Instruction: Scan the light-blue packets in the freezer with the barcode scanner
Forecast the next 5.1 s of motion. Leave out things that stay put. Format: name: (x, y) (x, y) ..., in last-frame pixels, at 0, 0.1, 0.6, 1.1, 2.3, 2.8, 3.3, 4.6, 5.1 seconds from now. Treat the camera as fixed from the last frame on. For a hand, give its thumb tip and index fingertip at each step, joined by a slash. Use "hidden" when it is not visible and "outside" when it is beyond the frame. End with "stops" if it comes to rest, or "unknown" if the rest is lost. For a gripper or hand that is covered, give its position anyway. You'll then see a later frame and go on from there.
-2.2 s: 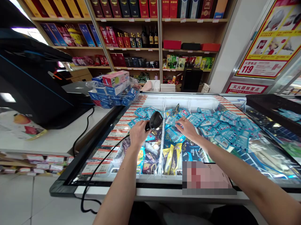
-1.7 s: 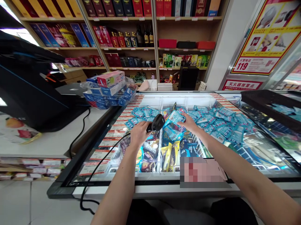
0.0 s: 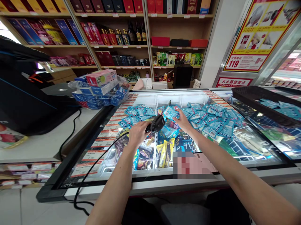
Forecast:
black barcode scanner: (157, 124) (157, 124) (157, 123) (154, 128) (112, 124) (113, 124) (114, 125) (141, 118) (154, 114)
bunch of light-blue packets: (137, 114) (137, 114) (137, 114) (137, 114) (132, 118) (136, 128) (139, 131) (162, 127) (162, 127)
light-blue packet: (171, 113) (171, 113) (180, 116) (187, 116) hidden hidden hidden hidden hidden
light-blue packet: hidden hidden hidden hidden hidden hidden hidden (175, 108) (188, 116)
left hand: (150, 131)/(151, 124) (150, 131)/(151, 124) (150, 131)/(151, 124) (146, 136)/(148, 128) (106, 134)/(105, 126) (108, 134)/(106, 126) (109, 135)/(107, 127) (137, 127)/(134, 119) (150, 122)/(148, 115)
right hand: (174, 117)/(175, 110) (174, 118)/(175, 110) (183, 119)/(183, 111) (187, 125)/(185, 123) (122, 116)/(125, 109) (130, 131)/(131, 120) (126, 130)/(127, 124) (177, 105)/(179, 105) (193, 111)/(192, 113)

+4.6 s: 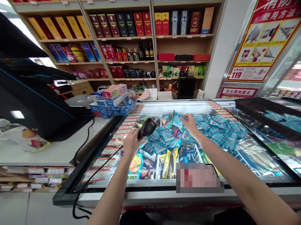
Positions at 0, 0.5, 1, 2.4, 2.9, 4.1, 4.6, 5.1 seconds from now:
black barcode scanner: (147, 128) (159, 125) (168, 129) (170, 131) (171, 132) (162, 128) (163, 127) (164, 129)
light-blue packet: (179, 121) (191, 127) (188, 121) (187, 123) (188, 123) (198, 126) (198, 126) hidden
light-blue packet: hidden hidden hidden hidden hidden (173, 134) (179, 137) (185, 138)
left hand: (143, 137)/(141, 130) (155, 133)/(154, 126) (162, 135)/(163, 128) (163, 138)/(165, 131) (164, 137)/(165, 131) (157, 134)/(158, 127) stops
right hand: (180, 117)/(182, 117) (195, 123)/(195, 125) (193, 123)/(196, 120) (192, 125)/(197, 129) (192, 125)/(197, 128) (183, 138)/(176, 134) (181, 140)/(178, 131) (187, 131)/(190, 131)

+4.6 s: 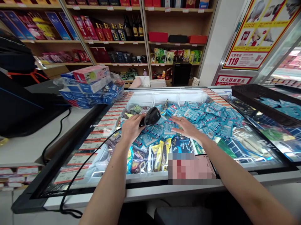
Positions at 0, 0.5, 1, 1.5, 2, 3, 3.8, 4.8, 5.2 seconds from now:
black barcode scanner: (151, 117) (153, 119) (156, 121) (158, 122) (158, 123) (146, 115) (144, 116) (150, 118) (153, 120)
light-blue packet: (170, 128) (177, 128) (179, 114) (177, 114) (177, 115) (182, 116) hidden hidden hidden
light-blue packet: hidden hidden hidden hidden hidden hidden (160, 121) (173, 123) (179, 114)
left hand: (145, 125)/(145, 117) (147, 127)/(147, 119) (149, 127)/(149, 120) (150, 129)/(152, 121) (151, 130)/(153, 122) (142, 124)/(140, 117) (140, 124)/(138, 117) (144, 126)/(144, 118) (147, 127)/(147, 119)
right hand: (173, 130)/(169, 120) (180, 121)/(183, 120) (186, 115)/(189, 114) (184, 116)/(187, 115) (183, 116)/(186, 115) (183, 124)/(182, 119) (171, 126)/(163, 120) (172, 131)/(177, 122) (184, 119)/(185, 112)

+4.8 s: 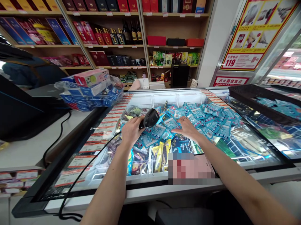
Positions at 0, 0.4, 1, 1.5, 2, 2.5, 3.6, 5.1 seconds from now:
black barcode scanner: (150, 119) (153, 121) (159, 124) (160, 125) (155, 121) (150, 119) (149, 119) (160, 124)
light-blue packet: (173, 124) (178, 114) (178, 115) (178, 116) (187, 112) (187, 114) (187, 114) hidden
light-blue packet: hidden hidden hidden hidden hidden (162, 131) (170, 130) (179, 116)
left hand: (145, 127)/(145, 119) (147, 128)/(148, 120) (152, 131)/(154, 123) (153, 132)/(155, 124) (149, 128)/(149, 121) (145, 127)/(144, 119) (144, 127)/(142, 119) (152, 131)/(154, 124)
right hand: (172, 132)/(176, 123) (183, 120)/(184, 113) (185, 119)/(183, 113) (185, 120)/(183, 112) (191, 115)/(191, 109) (188, 119)/(188, 117) (173, 136)/(173, 127) (186, 118)/(187, 114)

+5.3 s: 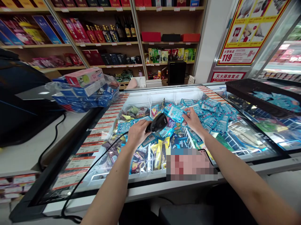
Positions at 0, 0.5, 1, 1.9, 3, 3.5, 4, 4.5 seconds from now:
black barcode scanner: (158, 122) (159, 123) (159, 123) (146, 117) (132, 116) (131, 116) (137, 118) (157, 121)
light-blue packet: hidden hidden hidden hidden (147, 123) (147, 124) (171, 116) (178, 112)
left hand: (151, 130)/(152, 123) (151, 131)/(153, 123) (152, 131)/(154, 123) (140, 126)/(139, 118) (128, 126)/(125, 118) (127, 126)/(124, 119) (131, 128)/(130, 119) (150, 128)/(151, 121)
right hand: (183, 115)/(184, 111) (183, 115)/(184, 112) (182, 115)/(183, 112) (186, 117)/(186, 112) (167, 124)/(167, 126) (146, 130)/(155, 124) (175, 118)/(177, 113) (184, 113)/(185, 109)

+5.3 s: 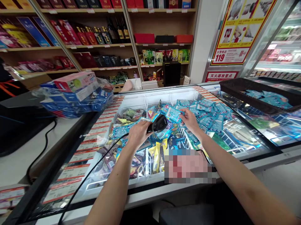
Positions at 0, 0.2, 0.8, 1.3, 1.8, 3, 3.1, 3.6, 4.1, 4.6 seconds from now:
black barcode scanner: (159, 124) (159, 123) (158, 123) (148, 119) (144, 119) (131, 118) (131, 118) (132, 119) (136, 119) (152, 124)
light-blue packet: hidden hidden hidden hidden hidden hidden hidden (150, 136) (163, 128) (181, 112)
left hand: (152, 131)/(153, 125) (152, 131)/(152, 124) (151, 131)/(152, 124) (143, 128)/(141, 120) (139, 127)/(138, 119) (129, 126)/(125, 121) (129, 126)/(125, 121) (129, 127)/(126, 121) (132, 128)/(129, 121) (145, 132)/(145, 125)
right hand: (180, 115)/(180, 111) (180, 115)/(179, 111) (181, 114)/(180, 109) (177, 120)/(180, 116) (180, 125)/(182, 115) (152, 134)/(154, 132) (146, 139)/(152, 133) (150, 140)/(147, 125) (162, 126)/(164, 118) (183, 116)/(187, 107)

